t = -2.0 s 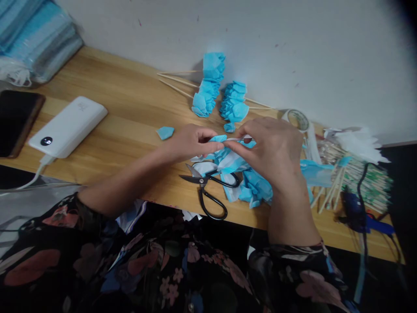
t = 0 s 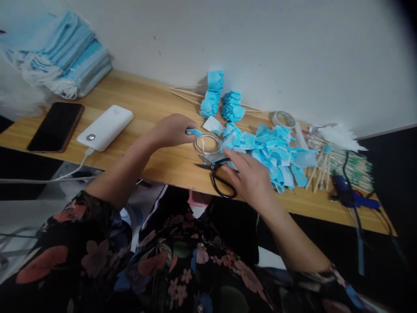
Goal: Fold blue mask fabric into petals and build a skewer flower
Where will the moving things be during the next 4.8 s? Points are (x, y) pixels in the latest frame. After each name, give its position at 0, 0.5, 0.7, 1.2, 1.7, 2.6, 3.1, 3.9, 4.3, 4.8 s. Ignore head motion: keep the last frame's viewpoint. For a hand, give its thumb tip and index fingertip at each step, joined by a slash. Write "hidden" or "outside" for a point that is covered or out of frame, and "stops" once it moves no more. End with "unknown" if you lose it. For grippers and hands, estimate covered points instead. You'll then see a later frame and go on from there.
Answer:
black scissors: (217, 171) (216, 171) (216, 171) (219, 170) (239, 162) (225, 143) (225, 144) (223, 150) (224, 153) (224, 154)
folded blue fabric petal: (194, 132) (188, 138) (188, 133) (202, 120) (201, 120) (201, 119) (202, 119) (192, 109) (180, 115) (176, 118)
left hand: (194, 137)/(185, 137) (188, 142)/(176, 144) (187, 136)/(183, 139) (202, 123)/(198, 127) (200, 123)/(194, 129) (200, 123)/(200, 123) (201, 123)/(199, 126) (190, 115)/(190, 115) (173, 112)/(177, 107) (169, 117)/(172, 106)
right hand: (224, 166)/(217, 150) (222, 184)/(222, 172) (225, 181)/(224, 165) (228, 179)/(218, 161) (240, 150)/(221, 158) (223, 128)/(209, 137) (223, 131)/(211, 138) (216, 147)/(210, 145) (218, 151)/(209, 145) (219, 151)/(209, 146)

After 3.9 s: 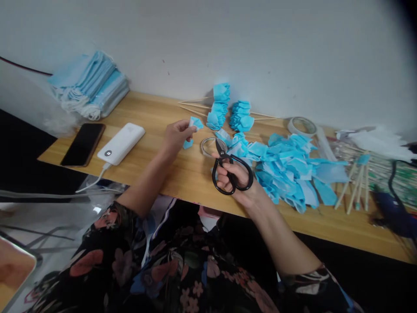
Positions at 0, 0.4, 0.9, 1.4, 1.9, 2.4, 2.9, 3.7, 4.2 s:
black scissors: (227, 166) (230, 168) (230, 169) (230, 169) (236, 170) (361, 197) (351, 203) (356, 204) (356, 204)
thin white tape roll: (211, 147) (211, 147) (211, 147) (211, 147) (217, 148) (218, 140) (223, 140) (243, 183) (252, 214)
folded blue fabric petal: (197, 123) (187, 128) (183, 130) (185, 137) stops
left hand: (196, 128)/(196, 128) (180, 125)/(185, 120) (177, 130)/(180, 120) (182, 148)/(192, 146) (208, 142)/(204, 149) (202, 132)/(205, 136) (197, 126)/(201, 133) (213, 174)/(219, 160) (211, 167)/(214, 167)
right hand: (220, 162)/(215, 158) (223, 165)/(215, 158) (224, 165)/(215, 159) (225, 166)/(214, 159) (260, 159)/(210, 157) (323, 199)/(338, 169) (337, 198)/(350, 195) (239, 200)/(231, 197) (255, 239)/(244, 229)

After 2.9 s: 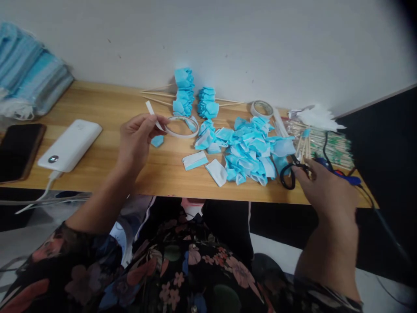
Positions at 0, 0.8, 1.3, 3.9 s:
thin white tape roll: (182, 127) (205, 167) (215, 194) (245, 177)
left hand: (158, 115)/(164, 123) (180, 164)/(186, 149) (177, 156)/(181, 156) (222, 171)/(220, 172)
right hand: (290, 167)/(299, 163) (208, 184)/(201, 182) (221, 216)/(211, 210) unknown

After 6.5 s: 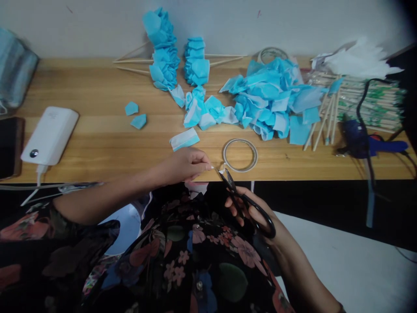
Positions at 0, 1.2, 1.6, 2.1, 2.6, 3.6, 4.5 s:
black scissors: (241, 200) (227, 192) (227, 192) (234, 190) (246, 195) (242, 200) (231, 207)
thin white tape roll: (240, 155) (240, 155) (240, 155) (240, 155) (241, 156) (249, 138) (239, 136)
left hand: (209, 166)/(205, 171) (207, 171)/(195, 183) (207, 170)/(198, 182) (212, 163)/(202, 177) (215, 155)/(221, 158) (233, 155)/(228, 156) (227, 153)/(222, 152)
right hand: (248, 206)/(228, 190) (227, 193)/(210, 186) (228, 195)/(212, 187) (235, 191)/(217, 184) (253, 200)/(229, 190) (241, 208)/(225, 189) (224, 216)/(213, 198)

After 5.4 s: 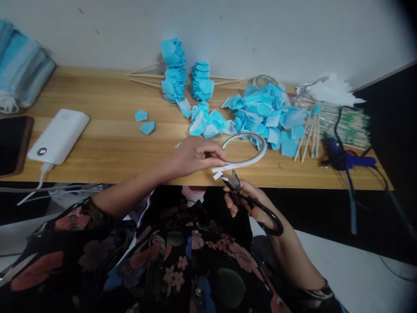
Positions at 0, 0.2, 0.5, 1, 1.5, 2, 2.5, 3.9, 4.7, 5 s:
black scissors: (246, 199) (248, 198) (248, 197) (242, 193) (244, 191) (248, 190) (239, 191) (239, 201) (237, 189) (238, 188)
thin white tape roll: (244, 150) (241, 147) (244, 150) (243, 157) (242, 155) (242, 156) (238, 149) (231, 138) (233, 144) (232, 144)
left hand: (225, 162)/(221, 163) (224, 162)/(221, 161) (223, 163)/(222, 160) (222, 170)/(225, 162) (223, 173)/(225, 159) (216, 168)/(223, 163) (221, 160)/(218, 160) (217, 151)/(214, 152) (219, 155)/(214, 157) (217, 155)/(213, 157)
right hand: (254, 213)/(224, 191) (256, 213)/(225, 190) (252, 212)/(225, 189) (248, 208)/(222, 188) (251, 205)/(224, 183) (251, 202)/(224, 182) (245, 206)/(215, 185) (245, 212)/(215, 193) (243, 198)/(221, 186) (241, 198)/(221, 185)

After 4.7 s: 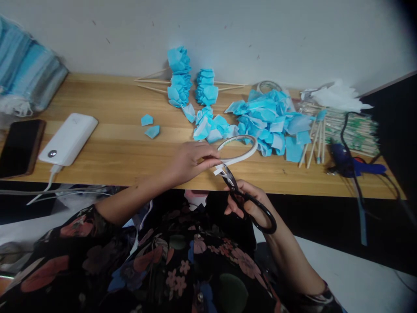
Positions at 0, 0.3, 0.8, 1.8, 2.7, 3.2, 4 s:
black scissors: (241, 195) (242, 194) (240, 197) (248, 178) (237, 171) stops
thin white tape roll: (237, 150) (236, 149) (234, 147) (260, 116) (315, 136) stops
left hand: (223, 160)/(217, 162) (221, 160)/(216, 161) (221, 161)/(214, 160) (222, 129)/(216, 135) (242, 137)/(241, 135) (192, 112)/(196, 108) (188, 149)/(186, 152)
right hand: (247, 205)/(225, 191) (245, 204)/(224, 190) (235, 204)/(221, 193) (247, 182)/(237, 171) (329, 140)/(328, 130) unknown

